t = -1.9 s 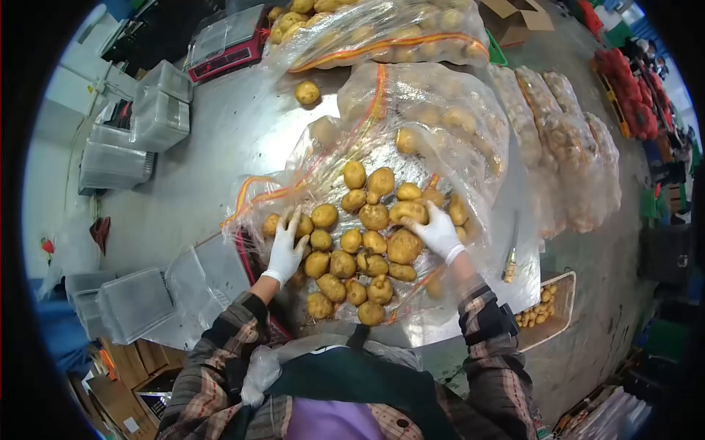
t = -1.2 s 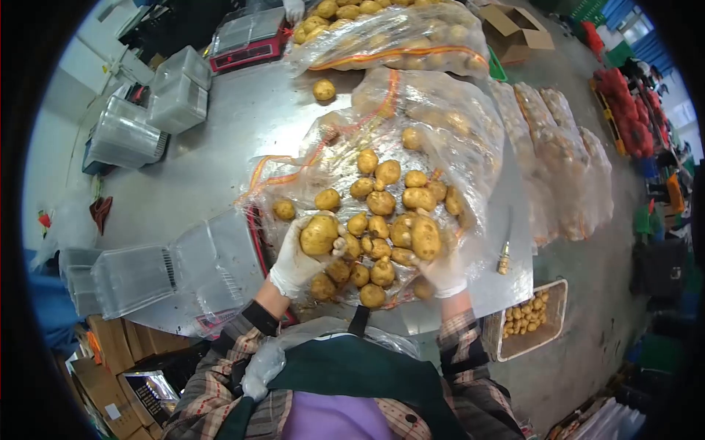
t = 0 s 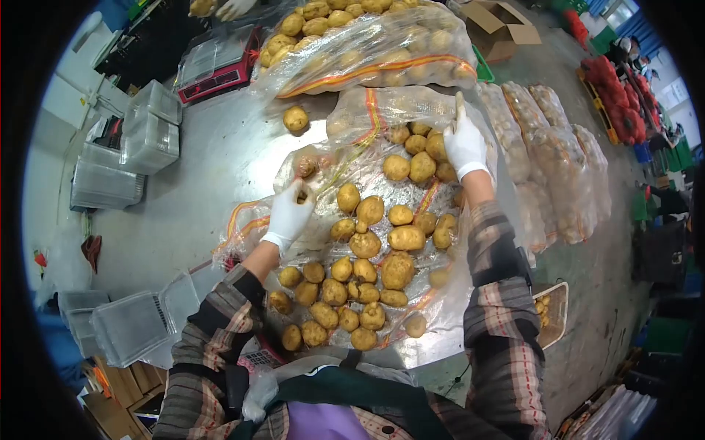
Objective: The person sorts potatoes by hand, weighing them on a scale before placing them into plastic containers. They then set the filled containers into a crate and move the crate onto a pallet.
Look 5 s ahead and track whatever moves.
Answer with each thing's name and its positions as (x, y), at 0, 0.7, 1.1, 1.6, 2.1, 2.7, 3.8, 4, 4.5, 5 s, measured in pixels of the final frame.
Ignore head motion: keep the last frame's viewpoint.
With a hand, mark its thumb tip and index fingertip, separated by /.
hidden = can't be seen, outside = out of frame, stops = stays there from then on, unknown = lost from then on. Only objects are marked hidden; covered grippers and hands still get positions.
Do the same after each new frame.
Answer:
blemished yellow potato: (395, 167) (384, 180) (304, 279) (268, 325) (325, 360) (249, 326) (188, 365) (187, 365) (187, 348) (187, 348)
small oval potato: hidden hidden (303, 311) (283, 339) (312, 362) (270, 350) (220, 377) (219, 376) (214, 352) (214, 352)
oblong yellow potato: (407, 238) (427, 224) (381, 322) (338, 381) (377, 353) hidden (249, 390) (242, 402) (235, 380) (226, 361)
large rough potato: (422, 167) (414, 188) (354, 278) (302, 352) hidden hidden hidden hidden hidden hidden
plump yellow potato: hidden hidden hidden (375, 234) (375, 234) (395, 177) (230, 343) (228, 346) (225, 330) (225, 330)
left hand: (310, 195)/(311, 194) (386, 204)/(390, 166) (305, 302)/(304, 255) (254, 329)/(268, 309) (311, 355)/(329, 345) (219, 321)/(255, 315) (172, 378)/(183, 363) (175, 378)/(176, 361) (175, 367)/(166, 361) (168, 388)/(163, 383)
right hand: (445, 127)/(452, 113) (409, 197)/(410, 182) (369, 292)/(359, 254) (326, 340)/(305, 342) (359, 329)/(349, 326) (390, 187)/(403, 159) (221, 350)/(214, 367) (211, 369)/(211, 375) (209, 349)/(213, 337) (227, 336)/(224, 326)

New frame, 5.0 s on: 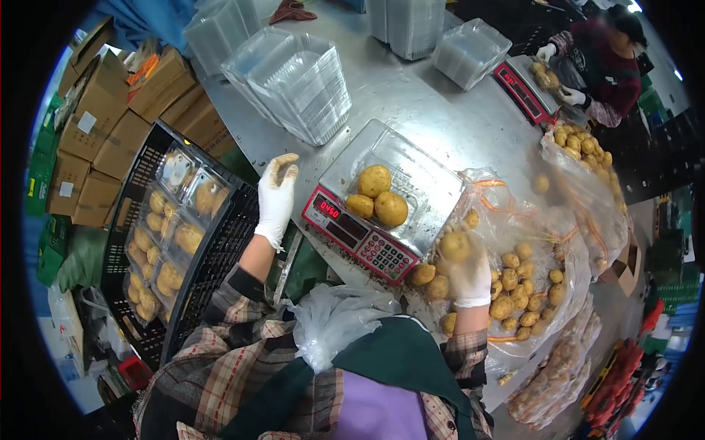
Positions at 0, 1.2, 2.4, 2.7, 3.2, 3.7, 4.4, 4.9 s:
clear plastic clamshell container: (388, 187) (380, 192) (152, 326) (156, 320) hidden hidden hidden hidden
blemished yellow potato: (374, 180) (359, 206) (147, 314) hidden hidden hidden hidden hidden
plump yellow potato: (391, 208) (396, 215) (171, 329) hidden hidden hidden hidden hidden
left hand: (294, 170)/(295, 160) (343, 201)/(344, 202) (131, 313)/(144, 315) (129, 270)/(122, 275) (310, 65)/(302, 62) (290, 60)/(289, 65) (267, 56)/(270, 52) unknown
right hand: (477, 236)/(463, 224) (412, 244)/(414, 240) (344, 236)/(341, 227) (348, 246)/(344, 233) (394, 276)/(393, 263) (432, 295)/(432, 283) (488, 311)/(489, 304) unknown

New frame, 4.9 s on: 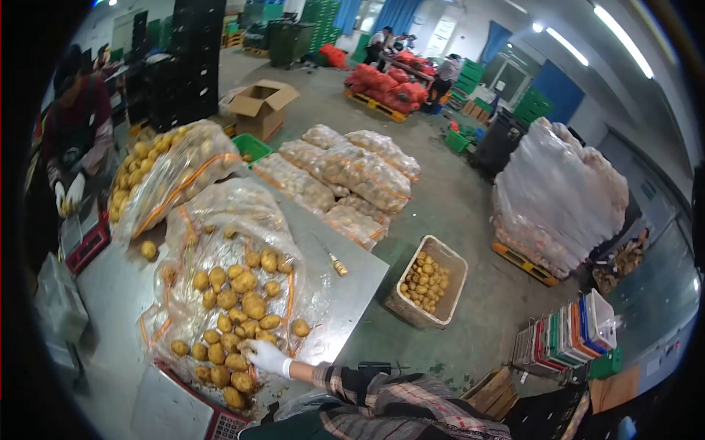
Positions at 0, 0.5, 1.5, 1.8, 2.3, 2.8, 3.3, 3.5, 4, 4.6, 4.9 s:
large brownish potato: (253, 305) (253, 305) (250, 307) (247, 332) (241, 333) (229, 353) (234, 359) (237, 361) (228, 364) (182, 413) outside
large round potato: hidden hidden hidden hidden hidden hidden hidden hidden (236, 251) (201, 357) (175, 408)

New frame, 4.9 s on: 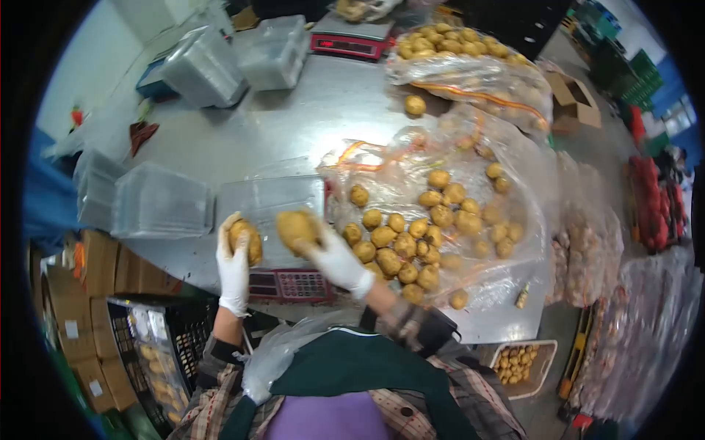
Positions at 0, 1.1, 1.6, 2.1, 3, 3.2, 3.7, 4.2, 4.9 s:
small yellow potato: hidden (497, 220) (343, 259) (283, 247) (266, 253) (266, 253) (266, 253) (266, 253) (275, 252)
left hand: (245, 234)/(241, 218) (263, 239)/(249, 216) (334, 282)/(329, 246) (272, 270)/(272, 244) (211, 267)/(215, 255) (223, 264)/(235, 256) (238, 261)/(240, 262) (235, 261)/(230, 249) (276, 260)/(265, 242)
right hand: (298, 243)/(299, 215) (500, 227)/(506, 209) (334, 265)/(339, 248) (341, 262)/(338, 258) (307, 172)/(312, 160) (298, 220)/(300, 194) (313, 255)/(312, 254) (286, 257)/(288, 237) (483, 191)/(484, 186)

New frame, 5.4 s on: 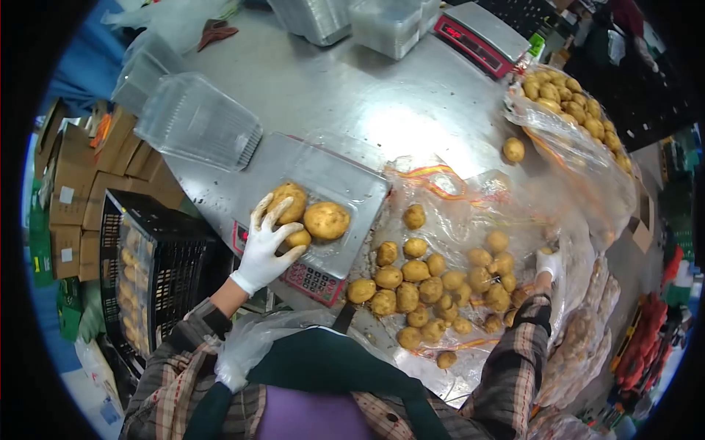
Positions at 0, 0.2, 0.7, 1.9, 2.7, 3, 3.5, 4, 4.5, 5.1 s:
clear plastic clamshell container: (312, 207) (312, 207) (312, 207) (303, 208) (133, 235) hidden hidden hidden hidden hidden
clear plastic clamshell container: hidden hidden hidden hidden hidden (179, 126) (209, 121) (206, 124) (221, 128) (213, 143)
medium yellow potato: (549, 244) (549, 253) (309, 254) hidden hidden hidden hidden hidden hidden hidden
left hand: (295, 246)/(298, 230) (291, 242)/(288, 227) (287, 243)/(286, 227) (249, 225)/(251, 223) (119, 236)/(104, 235) (181, 125)/(186, 115) (182, 101)/(188, 98) (184, 100)/(184, 94) (189, 96)/(190, 89) (160, 117)/(159, 106)
right hand: (542, 248)/(554, 245) (557, 254)/(551, 245) (308, 266)/(310, 235) (344, 252)/(349, 247) (279, 290)/(282, 274) (295, 307)/(300, 287) (388, 334)/(396, 323) (405, 338)/(413, 325) (402, 335)/(410, 323) (457, 342)/(464, 333)

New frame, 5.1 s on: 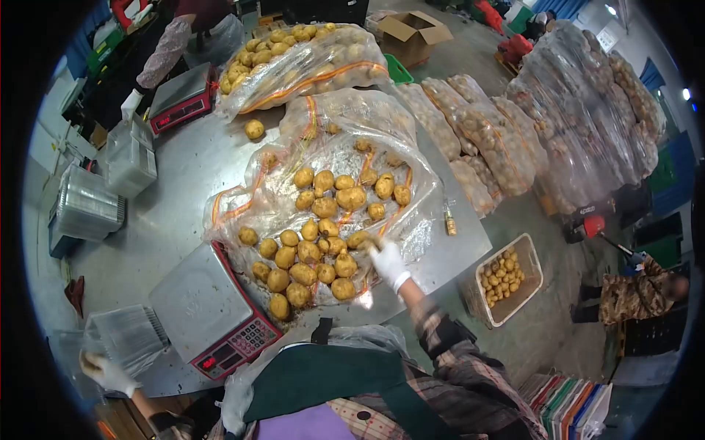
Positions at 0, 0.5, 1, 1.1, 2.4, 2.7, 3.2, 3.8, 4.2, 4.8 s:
clear plastic sack with orange stripe: (331, 187) (328, 185) (341, 167) (339, 169) (317, 183) (318, 201) (336, 215) stops
clear plastic clamshell container: (121, 339) (195, 281) (197, 253) stops
round yellow potato: (254, 130) (254, 130) (254, 130) (254, 130) (254, 130) (254, 130) (254, 130) (253, 126) (276, 119) (307, 208)
large oval potato: hidden hidden hidden hidden hidden hidden hidden (366, 180) (360, 186) (380, 219)
left hand: (87, 353)/(81, 350) (216, 287)/(209, 264) (319, 124)/(317, 96) (311, 116)/(315, 101) (279, 119)/(280, 121) (281, 136)/(282, 140) (314, 152)/(315, 150) (263, 126)/(253, 119) (288, 121)/(288, 118) (319, 206)/(313, 195)
right hand: (367, 246)/(365, 237) (382, 163)/(387, 156) (392, 121)/(395, 115) (388, 116)/(393, 112) (393, 116)/(393, 112) (370, 136)/(372, 135) (414, 164)/(415, 162) (410, 167)/(411, 157) (354, 194)/(359, 174) (392, 210)/(373, 210)

